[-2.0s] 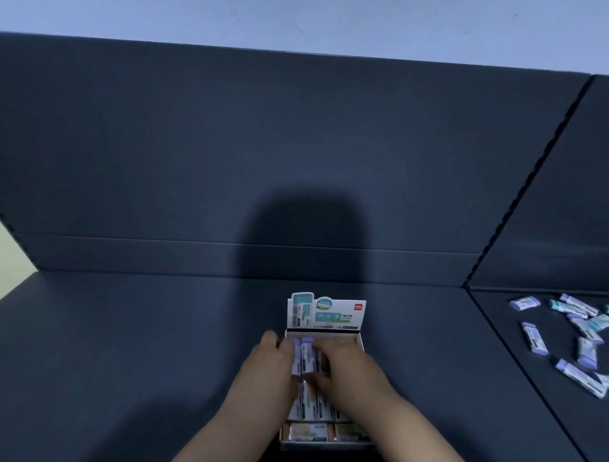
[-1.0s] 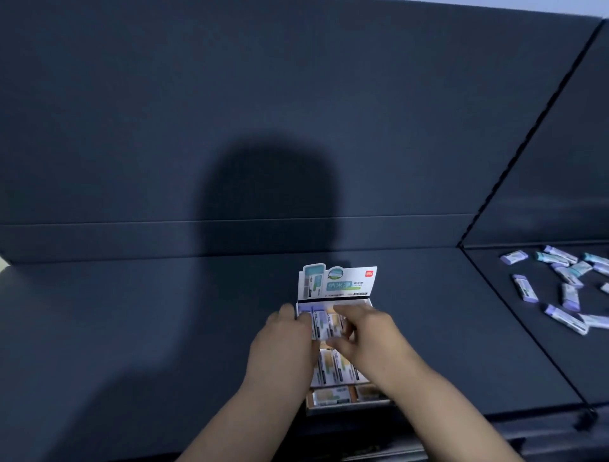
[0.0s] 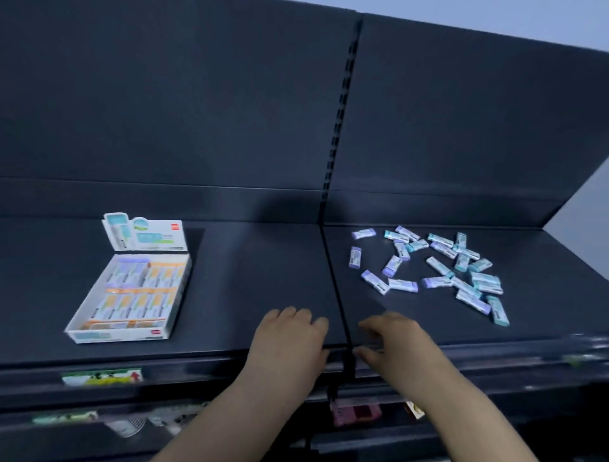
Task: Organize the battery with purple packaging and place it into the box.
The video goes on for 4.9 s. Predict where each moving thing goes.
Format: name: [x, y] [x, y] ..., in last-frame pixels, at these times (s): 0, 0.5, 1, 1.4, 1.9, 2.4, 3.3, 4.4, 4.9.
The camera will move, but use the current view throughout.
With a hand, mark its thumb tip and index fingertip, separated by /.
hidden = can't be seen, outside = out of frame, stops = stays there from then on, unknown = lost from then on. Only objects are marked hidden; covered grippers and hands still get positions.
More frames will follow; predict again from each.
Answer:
purple-wrapped battery: [375, 282] [375, 282] [375, 282] [366, 275] [370, 302] [359, 304] [362, 288] [346, 327] [217, 307]
purple-wrapped battery: [402, 285] [402, 285] [402, 285] [415, 291] [385, 279] [385, 275] [378, 284] [375, 321] [227, 302]
left hand: [329, 341]/[321, 317] [347, 299]/[345, 283] [396, 280]/[388, 254] [413, 327]/[413, 305] [385, 285]/[368, 282] [380, 306]/[371, 268] [377, 296]/[370, 258] [366, 372]/[351, 310] [222, 345]/[215, 285]
right hand: [350, 344]/[352, 318] [382, 320]/[380, 305] [423, 291]/[415, 281] [429, 290]/[419, 278] [400, 280]/[389, 270] [389, 274]/[383, 268] [371, 297]/[362, 260] [367, 343]/[358, 291] [212, 318]/[220, 266]

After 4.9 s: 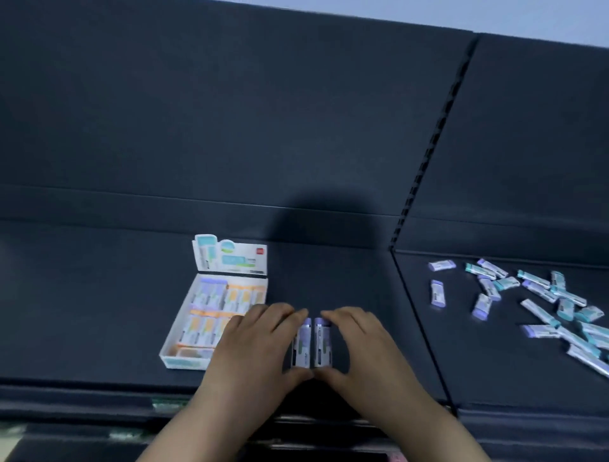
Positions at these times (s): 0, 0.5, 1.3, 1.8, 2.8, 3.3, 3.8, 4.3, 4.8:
purple-wrapped battery: [303, 344] [218, 308] [224, 290] [229, 291] stops
purple-wrapped battery: [323, 343] [244, 307] [241, 294] stops
purple-wrapped battery: [540, 331] [540, 331] [540, 331] [540, 331] [540, 331] [540, 331] [540, 331] [540, 331] [553, 328]
left hand: [313, 391]/[304, 320] [214, 355]/[219, 295] [234, 292]/[241, 269] [230, 320]/[236, 290] [344, 408]/[342, 380] [554, 435]/[538, 377] [521, 356]/[505, 335] [536, 339]/[526, 318] [526, 327]/[529, 305]
right hand: [307, 360]/[313, 302] [226, 323]/[242, 268] [236, 300]/[239, 279] [238, 320]/[241, 296] [382, 381]/[385, 355] [572, 461]/[550, 420] [569, 370]/[558, 346] [594, 357]/[584, 342] [604, 358]/[586, 343]

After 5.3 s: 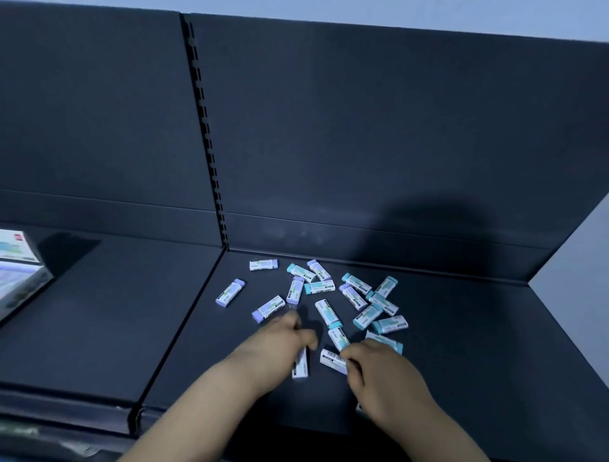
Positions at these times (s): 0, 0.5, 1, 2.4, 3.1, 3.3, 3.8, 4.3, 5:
purple-wrapped battery: [301, 363] [299, 360] [294, 354] [219, 330] [46, 329] [29, 323] outside outside [10, 277]
purple-wrapped battery: [334, 361] [301, 329] [264, 331] [206, 329] [52, 328] [30, 323] outside outside outside
left hand: [308, 366]/[306, 360] [293, 337]/[309, 302] [259, 341]/[275, 314] [218, 343]/[226, 291] [36, 361]/[74, 309] [11, 351]/[54, 304] outside outside outside
right hand: [345, 349]/[334, 342] [312, 325]/[300, 323] [282, 377]/[287, 326] [205, 352]/[214, 302] [30, 354]/[55, 300] [8, 351]/[35, 298] outside outside outside/[25, 266]

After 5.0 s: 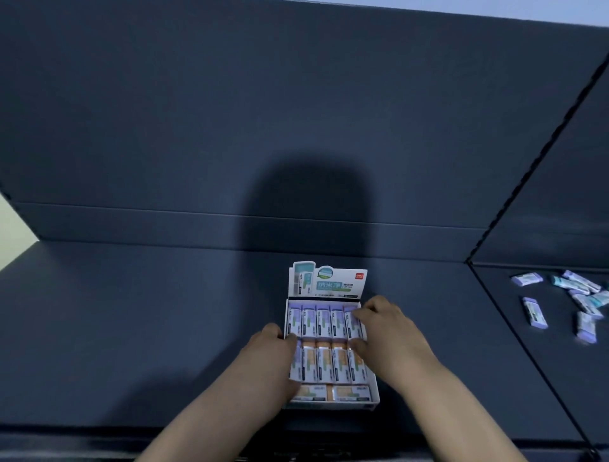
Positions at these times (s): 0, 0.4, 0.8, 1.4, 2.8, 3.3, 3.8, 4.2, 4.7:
purple-wrapped battery: [535, 312] [535, 312] [535, 312] [535, 312] [535, 312] [553, 324] [563, 331] [560, 332] [571, 331]
purple-wrapped battery: [586, 328] [586, 328] [586, 328] [586, 328] [586, 328] [586, 328] [589, 323] [602, 347] [605, 351]
left hand: [299, 374]/[299, 335] [292, 368]/[294, 324] [306, 361]/[305, 304] [441, 359]/[435, 318] [554, 324]/[539, 301] [565, 329]/[542, 311] [567, 339]/[557, 327] [569, 335]/[556, 321] [584, 334]/[563, 315]
right hand: [347, 332]/[348, 306] [349, 329]/[348, 307] [342, 332]/[349, 296] [431, 365]/[440, 328] outside outside/[607, 313] [596, 325]/[586, 313] [600, 325]/[608, 339] outside/[584, 330]

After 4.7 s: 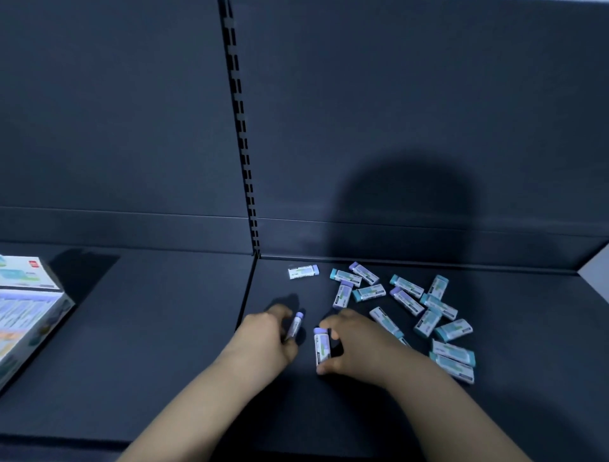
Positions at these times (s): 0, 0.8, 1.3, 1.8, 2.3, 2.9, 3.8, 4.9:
purple-wrapped battery: [295, 326] [308, 345] [264, 345] [40, 355] outside outside outside hidden
purple-wrapped battery: [322, 348] [330, 342] [286, 342] [66, 354] [21, 349] outside outside hidden
left hand: [294, 328]/[293, 308] [314, 362]/[324, 314] [276, 354]/[278, 308] [42, 383]/[74, 323] outside/[33, 324] outside outside outside
right hand: [314, 369]/[314, 325] [321, 365]/[322, 320] [272, 371]/[275, 316] [34, 383]/[75, 314] outside/[35, 307] outside outside outside/[17, 306]

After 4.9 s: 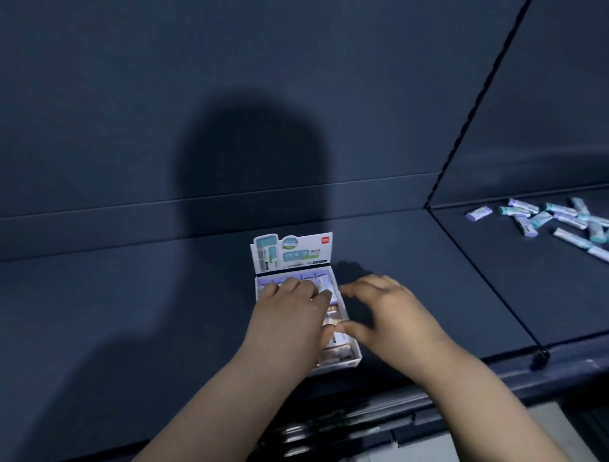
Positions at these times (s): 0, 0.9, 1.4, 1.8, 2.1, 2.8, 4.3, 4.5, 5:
purple-wrapped battery: [480, 213] [480, 213] [480, 213] [480, 213] [480, 213] [480, 213] [468, 216] [486, 223] [522, 251]
purple-wrapped battery: [525, 226] [525, 226] [525, 226] [525, 226] [525, 226] [526, 225] [557, 240] [557, 240] [557, 249]
left hand: [329, 351]/[317, 320] [557, 306]/[537, 263] [528, 266]/[514, 228] [543, 252]/[524, 218] [569, 244]/[548, 216] [550, 246]/[521, 221] [469, 216]/[461, 209] [497, 223]/[488, 218] [539, 263]/[527, 225]
right hand: [329, 321]/[333, 280] [566, 323]/[548, 280] [538, 276]/[527, 239] [549, 261]/[533, 227] [582, 244]/[562, 216] [531, 237]/[517, 217] [569, 239]/[554, 232] [562, 242]/[547, 217] [556, 266]/[531, 233]

